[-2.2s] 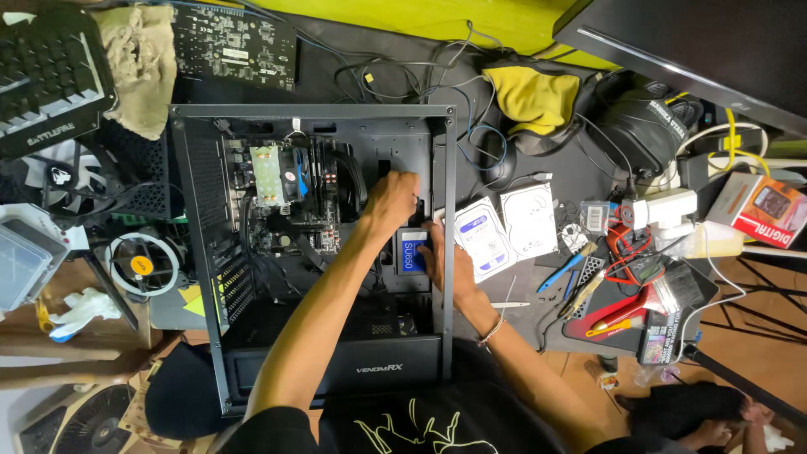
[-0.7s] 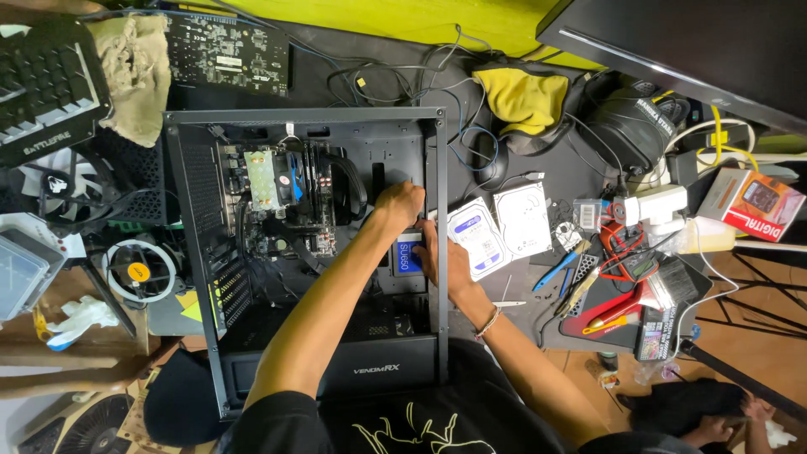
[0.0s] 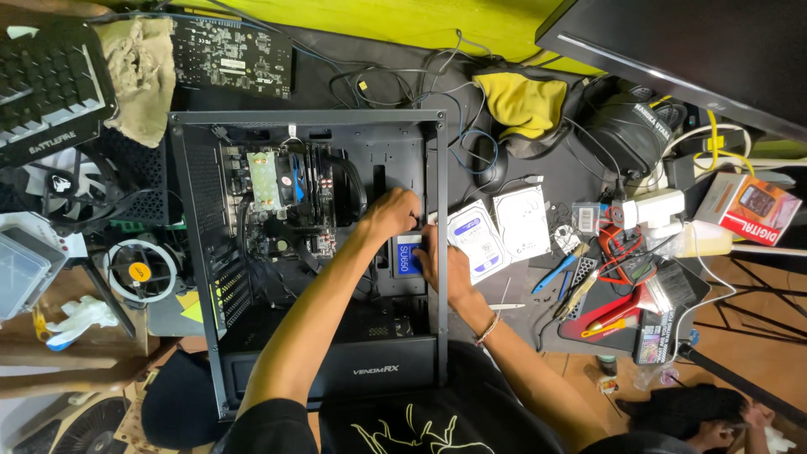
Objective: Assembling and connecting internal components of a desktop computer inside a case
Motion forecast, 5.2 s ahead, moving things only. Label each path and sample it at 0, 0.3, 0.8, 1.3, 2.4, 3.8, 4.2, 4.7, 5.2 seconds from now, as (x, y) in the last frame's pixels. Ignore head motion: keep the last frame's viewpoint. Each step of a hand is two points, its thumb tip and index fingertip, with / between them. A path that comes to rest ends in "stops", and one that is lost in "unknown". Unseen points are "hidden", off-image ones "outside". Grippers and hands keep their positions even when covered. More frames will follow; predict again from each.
black drive power cable: (417, 222) (418, 220) (417, 227) (416, 227) (414, 227) (384, 225) stops
left hand: (408, 226)/(409, 225) (411, 223)/(410, 212) (413, 223)/(413, 206) (409, 225)/(411, 207) (414, 226)/(409, 223) (278, 337)/(276, 337) (265, 341)/(266, 351) (255, 358)/(254, 372) (256, 367)/(262, 382)
right hand: (413, 254)/(422, 235) (412, 254)/(429, 238) (413, 255)/(428, 237) (414, 254)/(426, 236) (412, 252)/(427, 236) (360, 311)/(360, 309) (348, 324)/(361, 307) (356, 324)/(360, 311) (347, 328)/(349, 314)

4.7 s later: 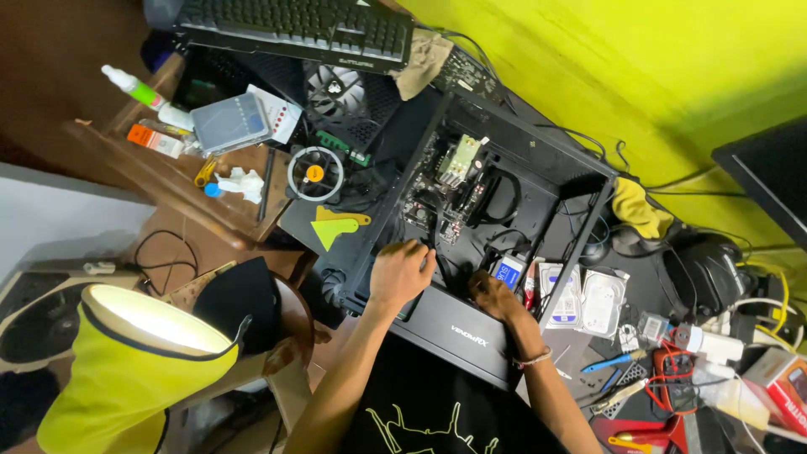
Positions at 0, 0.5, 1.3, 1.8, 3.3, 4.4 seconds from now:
left hand: (432, 251)/(420, 263) (425, 259)/(414, 277) (515, 360)/(536, 293) (415, 296)/(393, 257) (283, 182)/(282, 164) (259, 125)/(189, 113)
right hand: (471, 290)/(471, 286) (464, 288)/(463, 282) (492, 269)/(448, 266) (495, 288)/(448, 276) (284, 201)/(277, 202) (270, 184)/(267, 191)

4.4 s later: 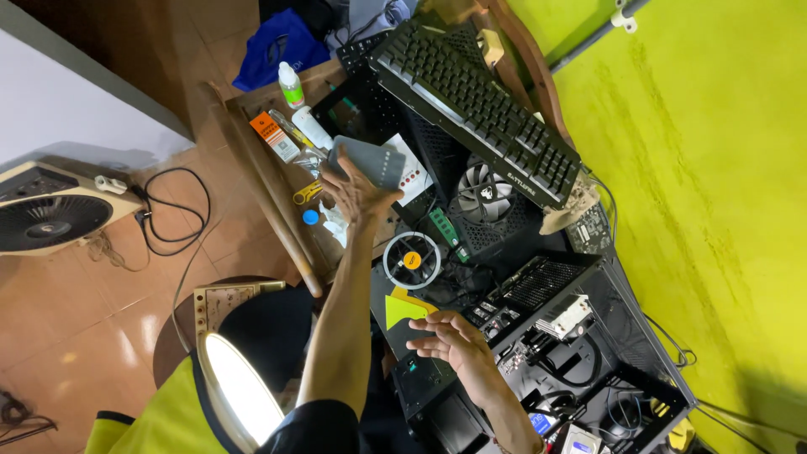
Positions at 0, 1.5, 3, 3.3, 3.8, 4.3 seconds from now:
clear plastic screw box: (368, 164) (427, 233) (360, 206) stops
left hand: (400, 194)/(342, 153) (355, 252)/(359, 247) (398, 360)/(400, 357) outside outside outside
right hand: (439, 326)/(428, 326) (440, 234)/(455, 240) (413, 343)/(423, 321) (415, 434)/(418, 404) outside outside

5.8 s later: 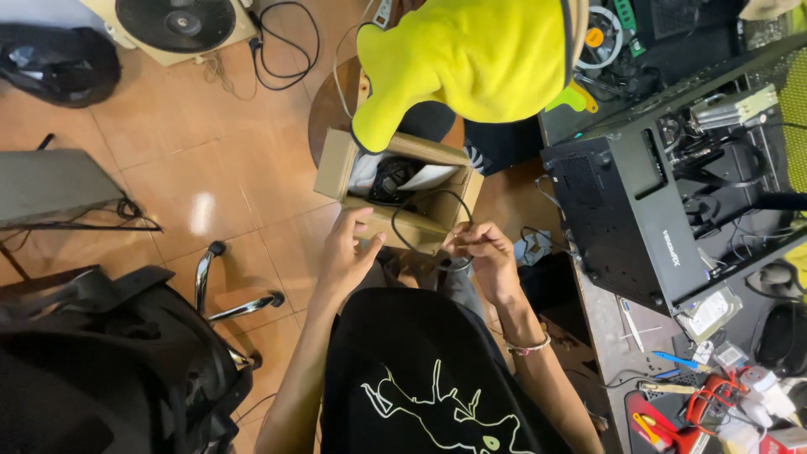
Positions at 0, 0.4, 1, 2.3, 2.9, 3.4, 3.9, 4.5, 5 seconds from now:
black SATA data cables: hidden hidden hidden hidden hidden (757, 9) (804, 22) outside outside
left hand: (381, 236)/(369, 211) (382, 224)/(395, 203) (581, 233)/(591, 229) (726, 124)/(744, 115) (638, 84)/(621, 89) (751, 15)/(732, 22) outside/(750, 30) (630, 85)/(620, 87) (599, 77)/(599, 64)
right hand: (469, 244)/(473, 239) (476, 234)/(476, 213) (553, 258)/(556, 244) (775, 218)/(767, 207) outside/(801, 69) (783, 24)/outside outside/(795, 24) outside outside

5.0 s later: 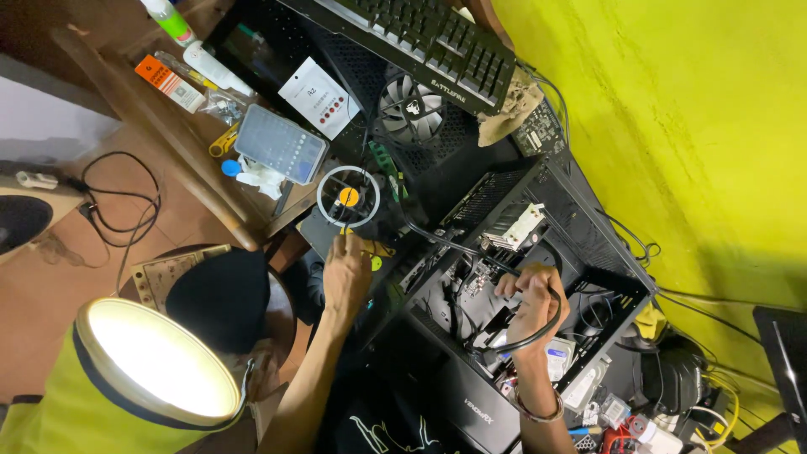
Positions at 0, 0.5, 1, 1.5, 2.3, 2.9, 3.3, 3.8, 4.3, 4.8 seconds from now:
white-ring case fan with orange hub: (348, 197) (348, 197) (348, 197) (349, 195) (335, 203) (349, 223) (337, 228) (332, 225) stops
black SATA data cables: (527, 280) (517, 291) (461, 297) (536, 294) (516, 282) (507, 289) (506, 290) (497, 294) (493, 295) (489, 294)
left hand: (364, 256)/(359, 244) (389, 274)/(378, 271) (449, 314)/(457, 311) (369, 241)/(357, 206) (364, 243)/(351, 209) (365, 263)/(349, 220) (349, 264)/(331, 226) (356, 216)/(332, 213) (372, 217)/(368, 216) (374, 187)/(370, 174)
right hand: (538, 276)/(521, 289) (522, 291)/(499, 294) (475, 297)/(441, 307) (524, 290)/(508, 299) (511, 284)/(511, 308) (497, 292)/(503, 320) (495, 295)/(503, 321) (482, 297)/(491, 327) (480, 296)/(495, 325) (476, 296)/(484, 326)

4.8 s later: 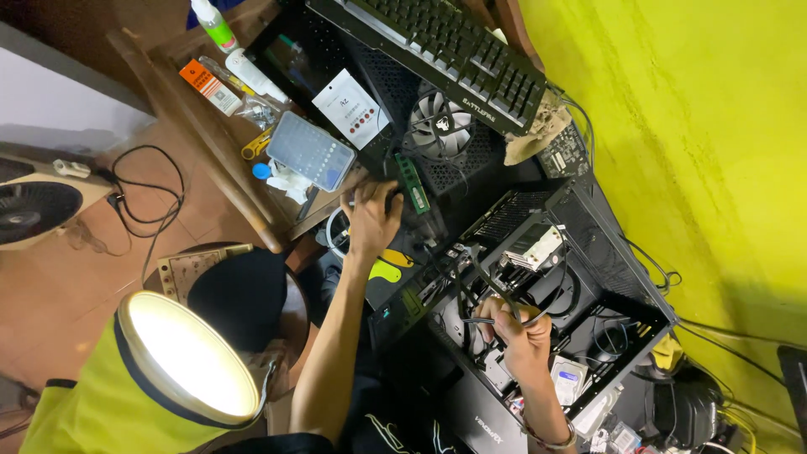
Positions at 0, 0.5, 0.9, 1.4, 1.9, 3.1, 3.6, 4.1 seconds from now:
clear plastic screw box: (310, 151) (305, 150) (302, 145) (357, 139) (301, 116) (299, 125) stops
white-ring case fan with orange hub: (353, 232) (353, 232) (353, 232) (353, 232) (353, 232) (359, 192) (351, 170) (351, 121)
black SATA data cables: (514, 314) (502, 311) (498, 309) (462, 279) (460, 272) (518, 280) (514, 279) (500, 278)
left hand: (400, 198)/(397, 185) (341, 172)/(309, 189) (323, 165)/(308, 182) (365, 172)/(350, 180) (317, 153)/(298, 156) (363, 190)/(341, 180) (366, 202)/(354, 167) (344, 157)/(352, 143)
right hand: (502, 316)/(507, 346) (489, 310)/(492, 339) (484, 309)/(487, 337) (447, 280)/(456, 307) (442, 282)/(418, 300) (550, 266)/(500, 288) (541, 268)/(495, 290) (522, 265)/(478, 292)

